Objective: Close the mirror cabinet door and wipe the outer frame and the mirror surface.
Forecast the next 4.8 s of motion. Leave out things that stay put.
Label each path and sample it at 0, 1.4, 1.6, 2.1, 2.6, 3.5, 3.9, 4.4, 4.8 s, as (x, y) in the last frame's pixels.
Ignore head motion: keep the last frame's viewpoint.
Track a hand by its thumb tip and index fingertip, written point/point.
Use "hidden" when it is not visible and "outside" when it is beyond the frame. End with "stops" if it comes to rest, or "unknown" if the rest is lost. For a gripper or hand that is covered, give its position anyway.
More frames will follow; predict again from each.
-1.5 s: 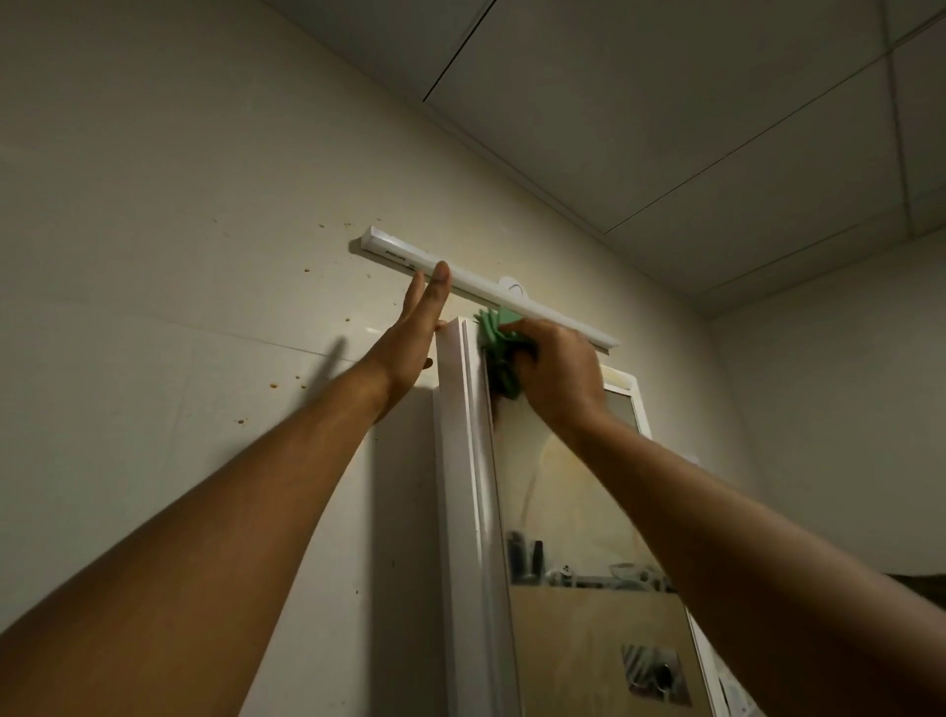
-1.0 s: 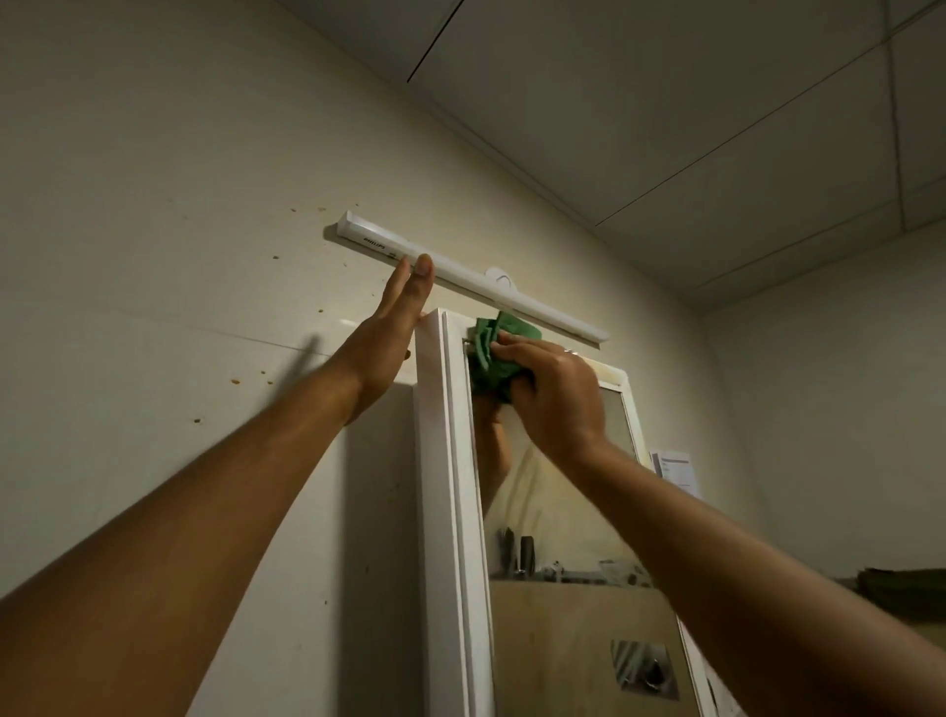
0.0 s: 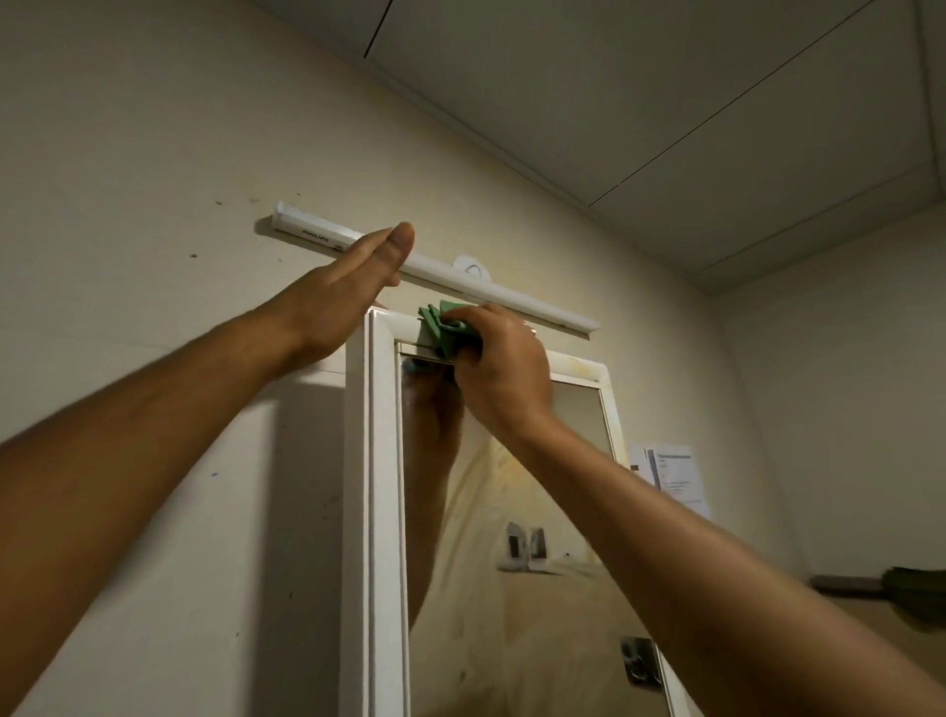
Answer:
green cleaning cloth: (445, 330) (400, 327) (526, 356) (553, 357) (575, 372) (557, 361) (609, 382) (598, 378) (662, 579)
left hand: (401, 219)/(401, 222) (353, 228)/(364, 225) (365, 221)/(369, 221) (472, 281)/(443, 244) (506, 340)/(495, 282) (532, 368)/(520, 291) (592, 393)/(565, 322) (593, 398)/(579, 332) (589, 415)/(587, 342)
right hand: (465, 346)/(446, 313) (411, 367)/(391, 331) (542, 365)/(525, 337) (567, 370)/(552, 345) (586, 391)/(576, 365) (569, 386)/(557, 354) (608, 390)/(609, 378) (610, 393)/(599, 370) (666, 581)/(648, 563)

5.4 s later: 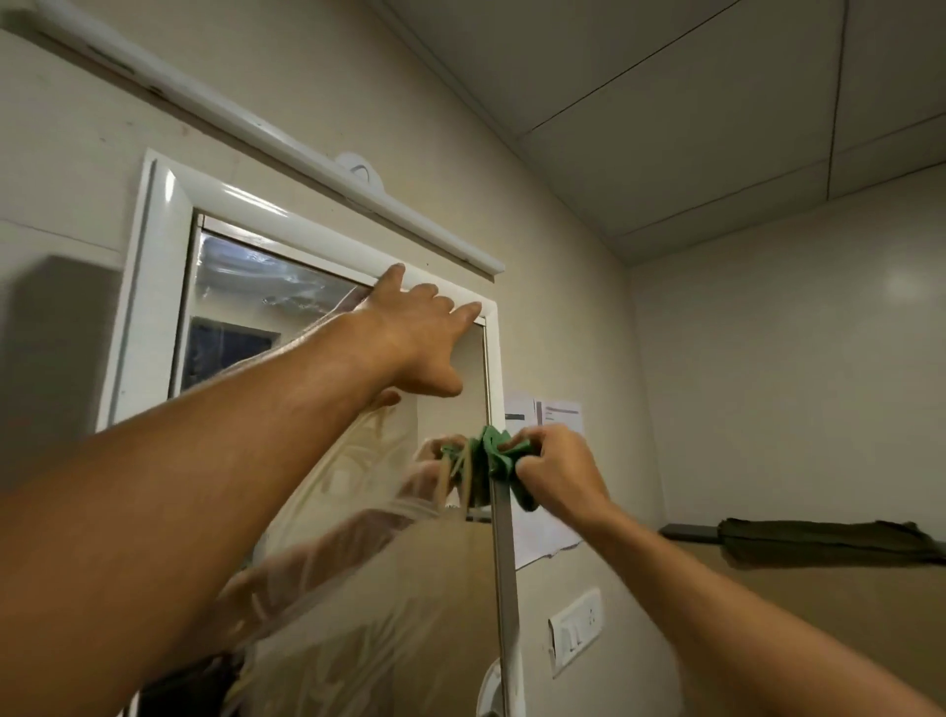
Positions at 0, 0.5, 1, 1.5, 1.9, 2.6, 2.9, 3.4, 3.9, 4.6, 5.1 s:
green cleaning cloth: (506, 460) (492, 378) (483, 373) (528, 429) (512, 642) (538, 637) (520, 615) (524, 640) outside outside outside
left hand: (458, 374)/(478, 295) (469, 378)/(475, 296) (476, 384)/(474, 299) (482, 462)/(496, 372) (499, 489)/(522, 404) (510, 579)/(529, 484) (495, 587)/(522, 492) (504, 640)/(529, 539) (501, 677)/(533, 569) (492, 655)/(525, 562) (497, 651)/(525, 559)
right hand: (521, 469)/(498, 458) (490, 400)/(491, 376) (493, 401)/(491, 356) (536, 449)/(522, 422) (526, 658)/(510, 630) (544, 648)/(534, 635) (519, 631)/(519, 619) (520, 657)/(522, 640) outside outside outside

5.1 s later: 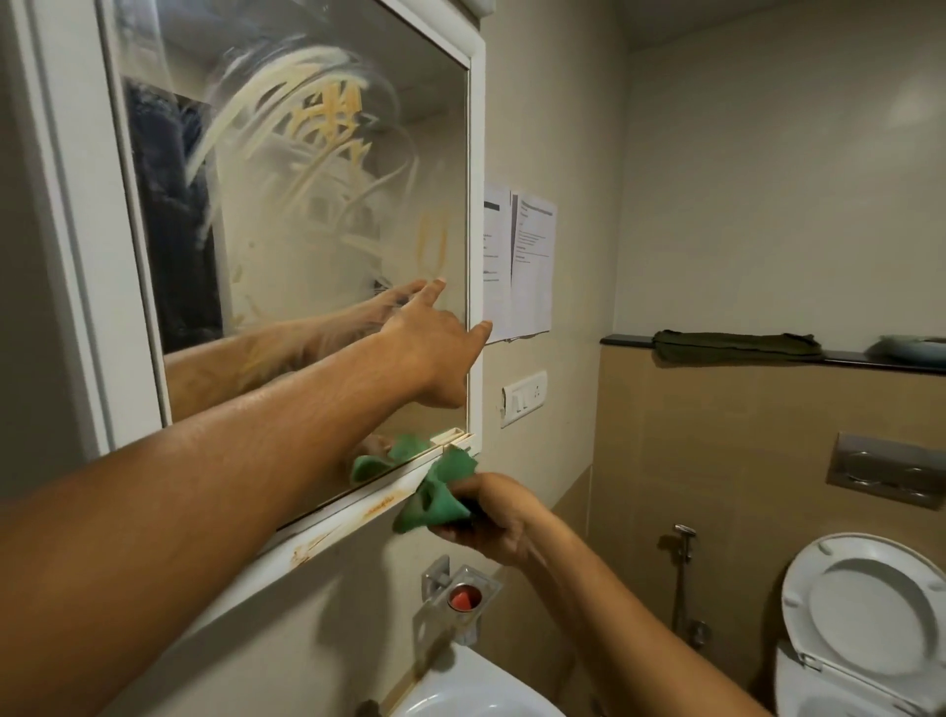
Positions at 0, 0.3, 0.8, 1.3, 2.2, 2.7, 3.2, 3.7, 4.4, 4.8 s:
green cleaning cloth: (438, 495) (470, 442) (460, 440) (460, 437) (458, 446) (496, 428) (466, 464) (468, 464) (482, 454) (404, 503)
left hand: (465, 379)/(494, 316) (465, 395)/(485, 321) (471, 402)/(488, 321) (475, 396)/(489, 319) (474, 404)/(494, 315) (462, 388)/(490, 315) (456, 387)/(492, 317) (452, 395)/(485, 327) (407, 436)/(441, 351) (346, 485)/(385, 398)
right hand: (442, 494)/(434, 480) (491, 441)/(474, 433) (465, 441)/(455, 430) (459, 436)/(451, 416) (459, 445)/(444, 429) (505, 425)/(489, 417) (460, 470)/(470, 461) (469, 469)/(471, 453) (470, 460)/(481, 455) (395, 511)/(411, 500)

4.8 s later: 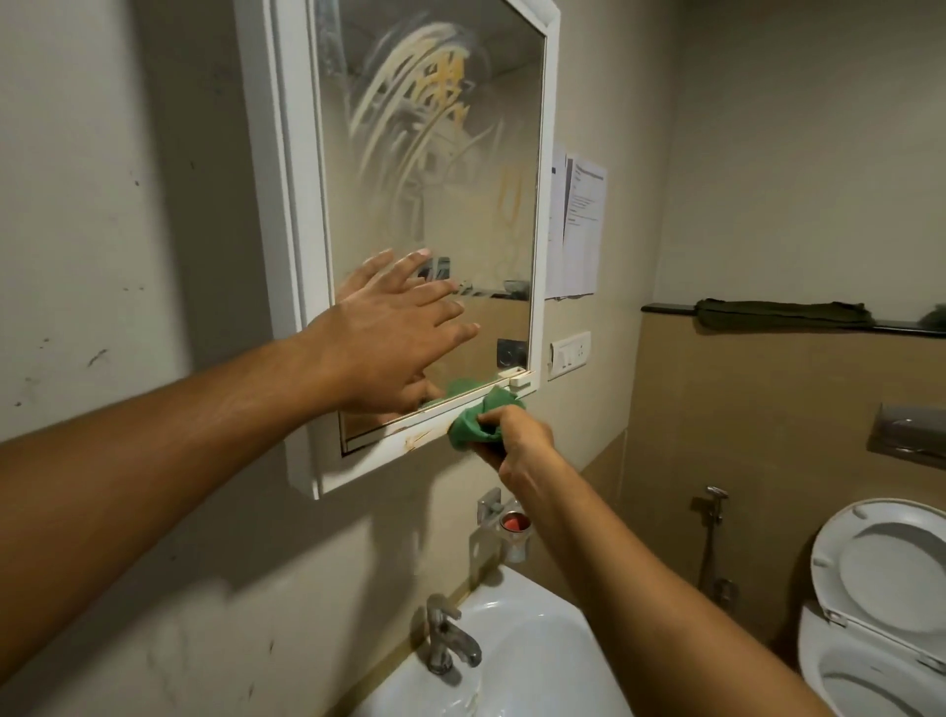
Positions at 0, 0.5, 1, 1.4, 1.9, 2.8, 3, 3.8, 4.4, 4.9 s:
green cleaning cloth: (482, 418) (487, 409) (501, 424) (423, 463) (517, 397) (508, 404) (472, 411) (377, 453) (339, 462) (308, 336)
left hand: (453, 384)/(480, 320) (400, 345)/(421, 292) (398, 348)/(420, 295) (396, 344)/(418, 293) (397, 342)/(417, 296) (398, 343)/(418, 298) (398, 345)/(422, 297) (397, 340)/(423, 289) (384, 292)/(405, 210) (216, 168)/(218, 81)
right hand: (475, 423)/(487, 417) (496, 431)/(490, 399) (513, 438)/(498, 413) (435, 463)/(427, 449) (506, 397)/(513, 398) (500, 400)/(508, 402) (467, 419)/(473, 412) (380, 479)/(374, 450) (352, 487)/(338, 472) (308, 370)/(318, 338)

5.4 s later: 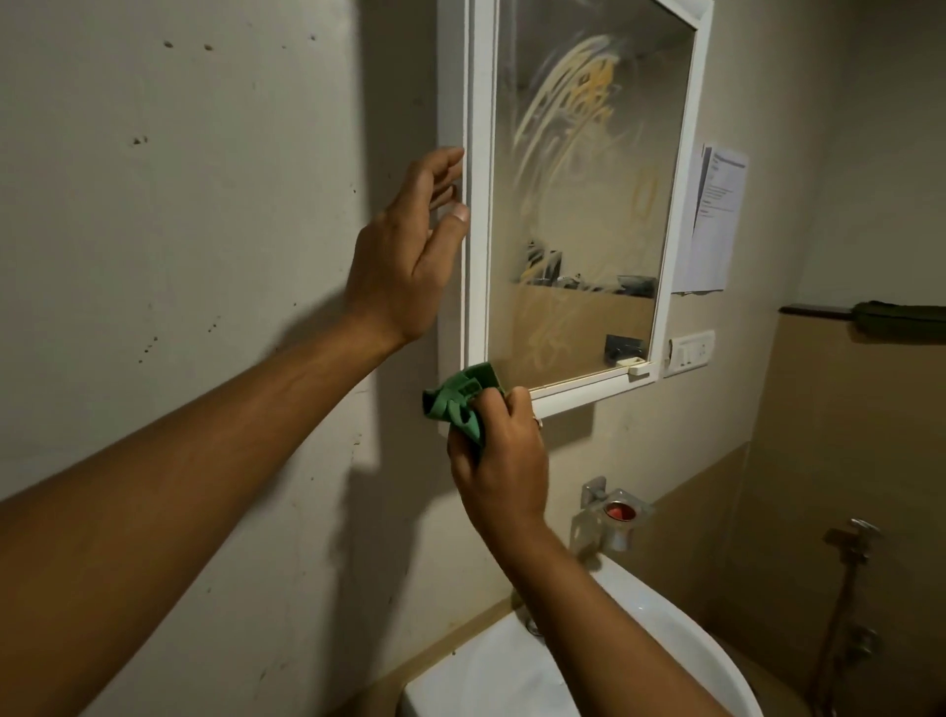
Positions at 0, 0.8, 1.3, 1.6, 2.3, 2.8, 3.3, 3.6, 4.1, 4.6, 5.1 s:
green cleaning cloth: (463, 402) (598, 406) (492, 422) (628, 389) (468, 448) (520, 422) (504, 436) (467, 393) (458, 402) (509, 419) (586, 157)
left hand: (458, 205)/(455, 152) (487, 254)/(477, 188) (498, 262)/(482, 185) (506, 259)/(486, 182) (511, 255)/(492, 183) (499, 285)/(477, 222) (463, 269)/(456, 221) (465, 278)/(457, 226) (461, 302)/(454, 245) (441, 274)/(437, 235) (615, 178)/(611, 142)
right hand: (451, 430)/(471, 413) (611, 425)/(605, 401) (490, 438)/(490, 418) (621, 408)/(628, 381) (482, 461)/(477, 433) (509, 432)/(524, 423) (511, 442)/(515, 424) (476, 422)/(480, 386) (455, 424)/(476, 393) (521, 433)/(518, 409) (583, 161)/(567, 170)

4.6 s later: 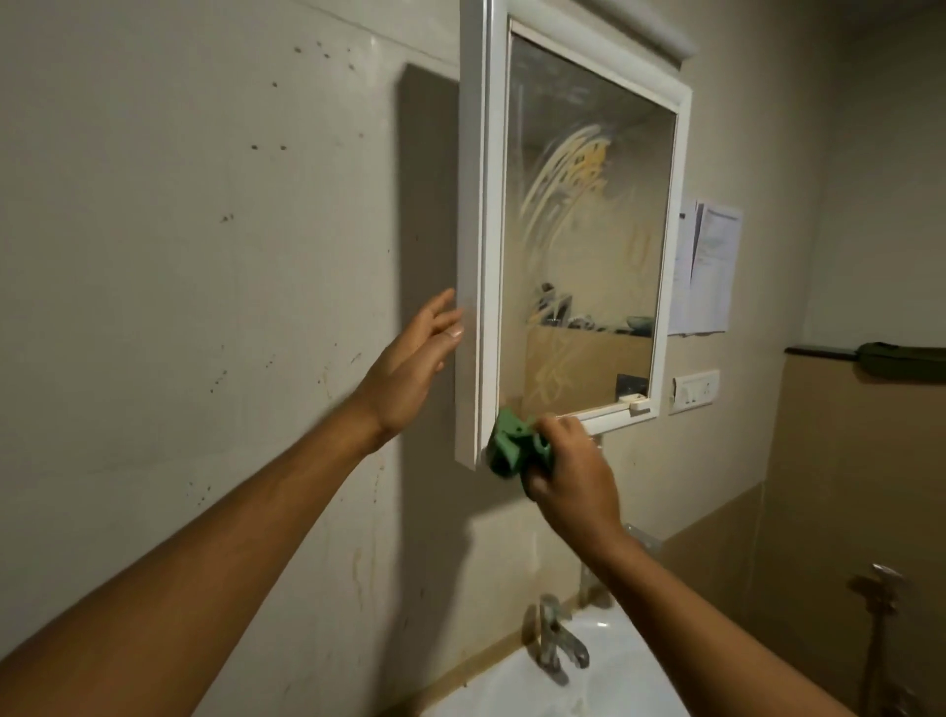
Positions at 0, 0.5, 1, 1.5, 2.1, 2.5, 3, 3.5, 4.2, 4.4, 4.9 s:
green cleaning cloth: (517, 446) (576, 231) (578, 228) (592, 133) (545, 55) (534, 78) (552, 87) (658, 123) (531, 125) (611, 154) (644, 170)
left hand: (460, 322)/(456, 289) (596, 252)/(594, 222) (555, 221)/(558, 207) (549, 125)/(540, 103) outside outside (519, 41)/outside (515, 66)/outside (489, 54)/(478, 2) (513, 76)/(484, 17) (507, 76)/(480, 17)
right hand: (528, 459)/(525, 437) (574, 233)/(563, 238) (594, 224)/(593, 230) (565, 121)/(573, 112) (551, 66)/outside (502, 116)/(514, 62) (533, 123)/(547, 60) (640, 118)/(665, 95) (504, 165)/(518, 107) (599, 173)/(622, 129) (624, 160)/(652, 139)

